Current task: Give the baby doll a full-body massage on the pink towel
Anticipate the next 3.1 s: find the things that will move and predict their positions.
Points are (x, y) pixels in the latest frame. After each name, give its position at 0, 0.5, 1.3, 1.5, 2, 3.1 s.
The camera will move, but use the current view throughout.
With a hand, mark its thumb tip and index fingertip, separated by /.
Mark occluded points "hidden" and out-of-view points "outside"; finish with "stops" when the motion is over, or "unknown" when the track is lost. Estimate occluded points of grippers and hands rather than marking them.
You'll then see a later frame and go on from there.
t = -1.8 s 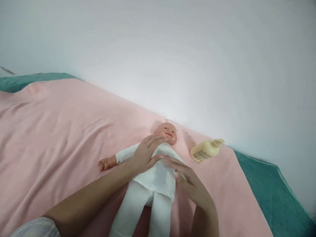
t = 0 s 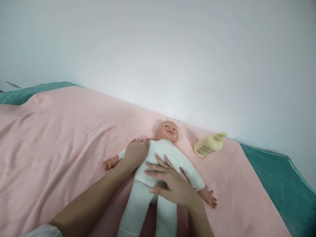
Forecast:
left hand: (148, 143)/(149, 140) (166, 162)/(170, 161) (163, 159)/(167, 146) (155, 149)/(158, 141) (146, 143)/(150, 139) (169, 170)/(174, 156)
right hand: (149, 190)/(143, 172) (165, 173)/(169, 147) (168, 196)/(172, 153) (158, 223)/(154, 168) (154, 174)/(154, 153) (173, 169)/(176, 150)

